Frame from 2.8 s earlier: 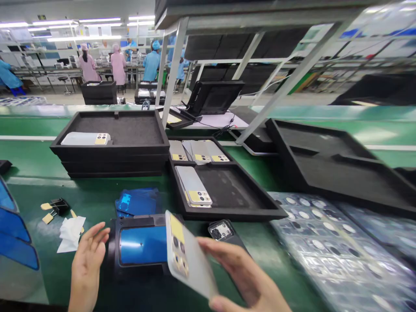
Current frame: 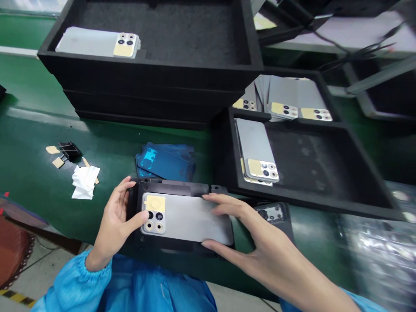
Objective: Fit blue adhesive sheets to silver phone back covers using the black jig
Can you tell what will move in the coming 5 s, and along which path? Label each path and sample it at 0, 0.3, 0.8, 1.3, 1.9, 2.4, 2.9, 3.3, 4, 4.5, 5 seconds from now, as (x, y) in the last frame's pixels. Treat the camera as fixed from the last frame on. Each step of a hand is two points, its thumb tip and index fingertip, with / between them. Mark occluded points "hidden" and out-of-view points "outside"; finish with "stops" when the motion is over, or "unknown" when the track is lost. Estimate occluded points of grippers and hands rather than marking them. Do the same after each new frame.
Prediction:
silver phone back cover: (187, 218) (186, 218) (186, 218) (185, 219) (185, 217) (181, 213) (184, 214) (170, 209) (177, 214) hidden hidden
left hand: (148, 211)/(133, 188) (148, 210)/(134, 187) (148, 210)/(135, 187) (149, 210)/(137, 186) (147, 208)/(137, 187) (146, 203)/(135, 185) (148, 203)/(135, 186) (148, 203)/(135, 186) (138, 244)/(136, 237) unknown
right hand: (211, 231)/(211, 218) (210, 231)/(211, 219) (208, 229)/(211, 218) (206, 229)/(209, 216) (202, 232)/(195, 208) (202, 256)/(196, 204) (204, 277)/(209, 222) (157, 227)/(169, 197) (206, 204)/(203, 203) unknown

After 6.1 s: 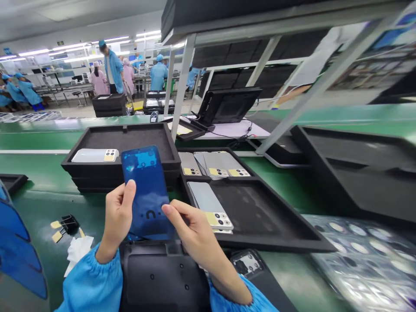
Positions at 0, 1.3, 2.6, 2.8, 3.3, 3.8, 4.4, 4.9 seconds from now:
silver phone back cover: (147, 193) (138, 191) (165, 185) (173, 192) (150, 221) (147, 222) (152, 220) (152, 220)
blue adhesive sheet: (147, 193) (138, 191) hidden hidden (150, 221) (147, 222) (152, 220) (152, 220)
blue adhesive sheet: (23, 276) (23, 276) (23, 276) (23, 276) (23, 276) (23, 276) outside outside
clear backing strip of blue adhesive sheets: (14, 230) (14, 230) (14, 230) (14, 230) (14, 230) (30, 217) (43, 206) (44, 221)
left hand: (130, 178)/(133, 200) (124, 176)/(119, 199) (169, 203)/(149, 226) (146, 213)/(149, 233) unknown
right hand: (161, 203)/(178, 227) (158, 223)/(157, 243) (146, 243)/(155, 185) (155, 234)/(164, 182) (159, 239)/(144, 215) (144, 231)/(137, 215) outside outside

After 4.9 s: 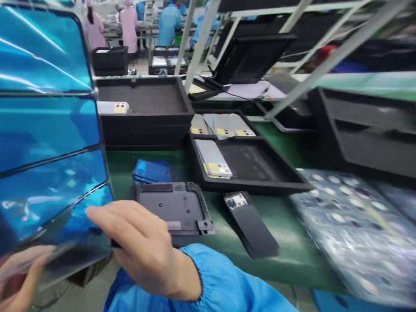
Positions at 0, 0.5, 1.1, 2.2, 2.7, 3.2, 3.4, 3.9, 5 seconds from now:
silver phone back cover: (251, 224) (251, 224) (251, 224) (216, 228) (194, 254) (203, 262) (197, 214) (180, 206) (178, 206)
blue adhesive sheet: (77, 221) (176, 201) (172, 204) (172, 199) (172, 199) (172, 199) (172, 199) hidden hidden
clear backing strip of blue adhesive sheets: (67, 170) (70, 199) stops
right hand: (114, 224)/(88, 218) (190, 201)/(209, 181) (213, 208)/(215, 195) (218, 256)/(236, 231) outside/(197, 280) (234, 306)/(208, 241) (218, 231)/(215, 201) (198, 215)/(190, 191) (197, 217)/(189, 194)

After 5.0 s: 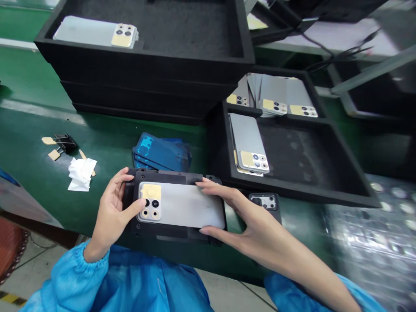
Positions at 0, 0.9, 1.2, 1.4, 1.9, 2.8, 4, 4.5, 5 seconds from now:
silver phone back cover: (181, 205) (181, 206) (181, 206) (180, 206) (179, 204) (187, 200) (171, 204) (200, 262) outside
blue adhesive sheet: hidden hidden hidden hidden hidden hidden hidden (194, 251) outside
left hand: (145, 199)/(130, 181) (144, 197)/(132, 181) (144, 198)/(134, 183) (144, 198)/(135, 185) (142, 197)/(133, 188) (146, 190)/(127, 183) (132, 197)/(124, 189) outside/(133, 219) (120, 267)/(172, 261)
right hand: (204, 222)/(199, 191) (203, 223)/(196, 190) (202, 223)/(196, 189) (203, 221)/(195, 189) (199, 218)/(201, 176) (202, 238)/(214, 197) (191, 197)/(185, 182) (231, 293)/outside (191, 302)/outside

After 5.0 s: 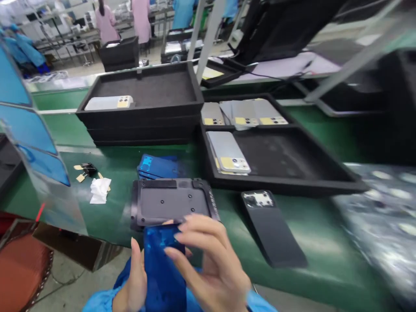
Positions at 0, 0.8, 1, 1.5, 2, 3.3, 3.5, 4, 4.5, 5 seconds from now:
silver phone back cover: (165, 267) (128, 269) (130, 265) (120, 234) (124, 237) (136, 255) (140, 256) (141, 255) (142, 254) (140, 249)
blue adhesive sheet: (165, 267) (128, 269) (130, 265) (120, 234) (124, 237) (136, 255) (140, 256) (141, 255) (142, 254) (140, 249)
left hand: (133, 239)/(173, 242) (92, 250)/(131, 234) (96, 240)/(151, 242) (97, 210)/(125, 204) (104, 209)/(137, 212) (124, 213)/(147, 221) (127, 212)/(149, 224) (128, 212)/(151, 224) (126, 213)/(157, 231) (124, 212)/(151, 223)

